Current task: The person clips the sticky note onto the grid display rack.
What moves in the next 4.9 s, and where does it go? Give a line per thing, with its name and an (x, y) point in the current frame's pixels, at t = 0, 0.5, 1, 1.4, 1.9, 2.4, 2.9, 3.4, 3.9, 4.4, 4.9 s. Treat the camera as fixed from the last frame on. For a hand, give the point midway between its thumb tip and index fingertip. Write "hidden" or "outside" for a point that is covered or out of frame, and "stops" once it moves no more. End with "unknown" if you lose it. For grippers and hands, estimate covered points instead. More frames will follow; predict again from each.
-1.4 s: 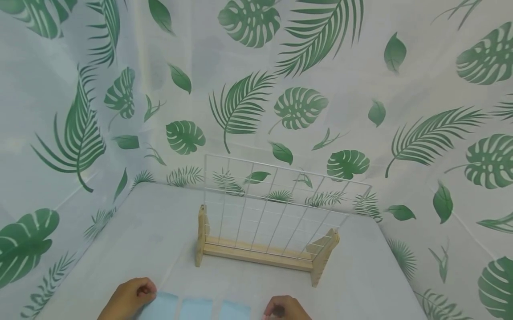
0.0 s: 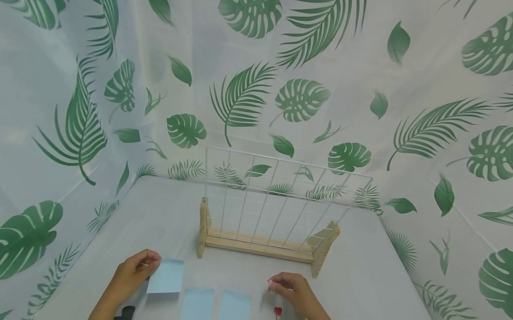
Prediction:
light blue sticky note: (166, 276) (170, 273) (177, 273) (183, 269) (187, 265) (190, 260) (194, 257) (199, 254) (203, 250) (208, 246) (215, 240)
pink heart wooden clip: (270, 284) (273, 281) (273, 275) (272, 271) (269, 267) (266, 259) (266, 253) (270, 247) (270, 243) (270, 237) (271, 233)
left hand: (171, 259) (175, 255) (180, 255) (185, 252) (190, 247) (192, 241) (195, 237) (200, 234) (204, 232) (208, 228) (216, 221)
right hand: (277, 284) (280, 275) (280, 271) (279, 265) (277, 261) (275, 255) (275, 250) (278, 244) (278, 239) (279, 233) (280, 229)

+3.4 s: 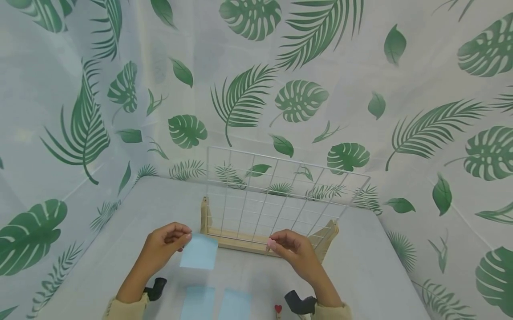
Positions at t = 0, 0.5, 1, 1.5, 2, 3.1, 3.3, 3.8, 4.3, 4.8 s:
light blue sticky note: (200, 252) (204, 248) (208, 244) (216, 238) (221, 231) (227, 217) (229, 216) (231, 212) (232, 206) (236, 198)
pink heart wooden clip: (269, 245) (270, 242) (270, 235) (271, 231) (269, 226) (265, 216) (264, 214) (262, 211) (260, 206) (260, 198)
left hand: (201, 233) (205, 231) (209, 226) (216, 219) (220, 214) (226, 201) (227, 200) (229, 196) (231, 189) (234, 182)
right hand: (278, 242) (278, 237) (279, 232) (279, 227) (278, 221) (274, 213) (274, 211) (271, 208) (269, 202) (268, 195)

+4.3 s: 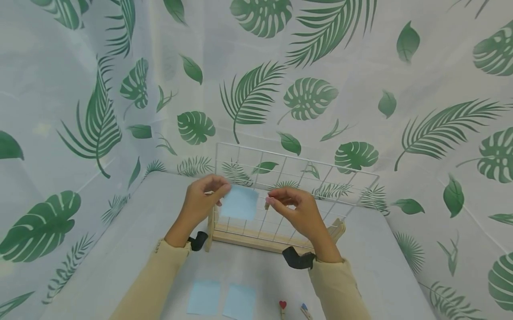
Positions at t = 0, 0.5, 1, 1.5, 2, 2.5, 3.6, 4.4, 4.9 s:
light blue sticky note: (240, 203) (244, 195) (245, 191) (245, 188) (244, 184) (245, 181) stops
pink heart wooden clip: (268, 203) (267, 196) (265, 191) (264, 185) (261, 179) (257, 170) (247, 165) stops
left hand: (239, 186) (242, 179) (242, 174) (242, 171) (241, 168) (242, 165) (241, 164) (237, 163) (234, 170)
right hand: (276, 199) (276, 192) (274, 187) (274, 183) (273, 175) (269, 167) (255, 160) (263, 166) (263, 176)

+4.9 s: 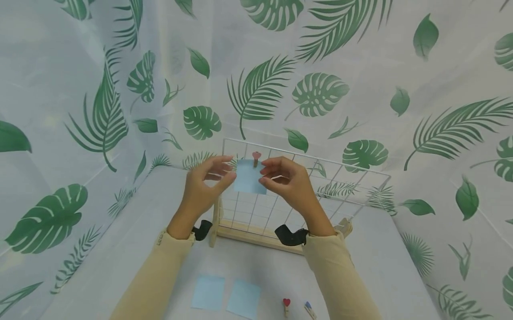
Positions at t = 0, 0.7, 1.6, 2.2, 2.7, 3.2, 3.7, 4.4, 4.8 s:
left hand: (242, 167) (242, 183) (243, 199) (244, 209) (244, 218) (244, 228) (243, 233) (235, 243) (232, 247)
right hand: (271, 173) (278, 189) (286, 208) (291, 221) (291, 229) (293, 238) (293, 245) (295, 255) (294, 258)

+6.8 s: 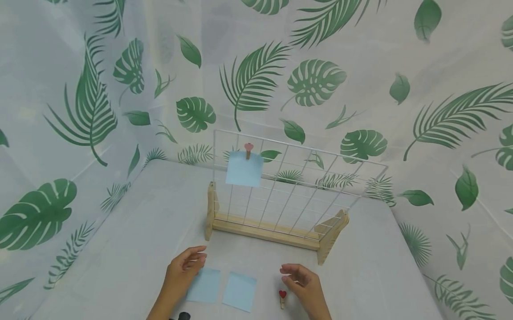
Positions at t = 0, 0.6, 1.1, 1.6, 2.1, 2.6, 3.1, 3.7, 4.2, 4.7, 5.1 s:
light blue sticky note: (204, 286) (204, 286) (204, 286) (205, 285) (204, 283) (205, 281) (207, 273) (214, 267) (223, 264) (229, 262) (235, 260)
red heart wooden clip: (282, 299) (282, 299) (282, 299) (282, 298) (283, 300) (286, 299) (290, 284) (292, 271) (298, 262) (298, 257) (299, 255)
left hand: (216, 252) (207, 260) (207, 266) (208, 272) (205, 271) (206, 266) (205, 259) (212, 253) (222, 250) (227, 248) (233, 245)
right hand: (289, 271) (292, 280) (292, 289) (290, 291) (293, 296) (295, 298) (295, 283) (300, 269) (306, 258) (306, 255) (307, 252)

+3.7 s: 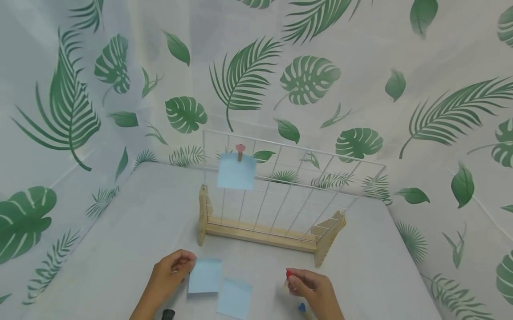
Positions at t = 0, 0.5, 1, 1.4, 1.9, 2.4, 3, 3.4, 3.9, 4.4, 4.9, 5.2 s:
light blue sticky note: (205, 276) (215, 272) (221, 270) (227, 268) (235, 267) (240, 262) (245, 258) (251, 253) (254, 248) (256, 242) (259, 239) (262, 235)
red heart wooden clip: (288, 277) (294, 268) (294, 263) (295, 260) (298, 255) (300, 252) (297, 251) (296, 247) (296, 241) (297, 235) (295, 230) (298, 229)
left hand: (204, 259) (215, 256) (220, 254) (226, 250) (234, 247) (239, 243) (245, 238) (249, 234) (252, 229) (254, 224) (256, 220) (259, 217)
right hand: (296, 273) (302, 262) (302, 258) (303, 255) (306, 251) (309, 248) (305, 246) (305, 243) (305, 238) (305, 232) (305, 227) (308, 225)

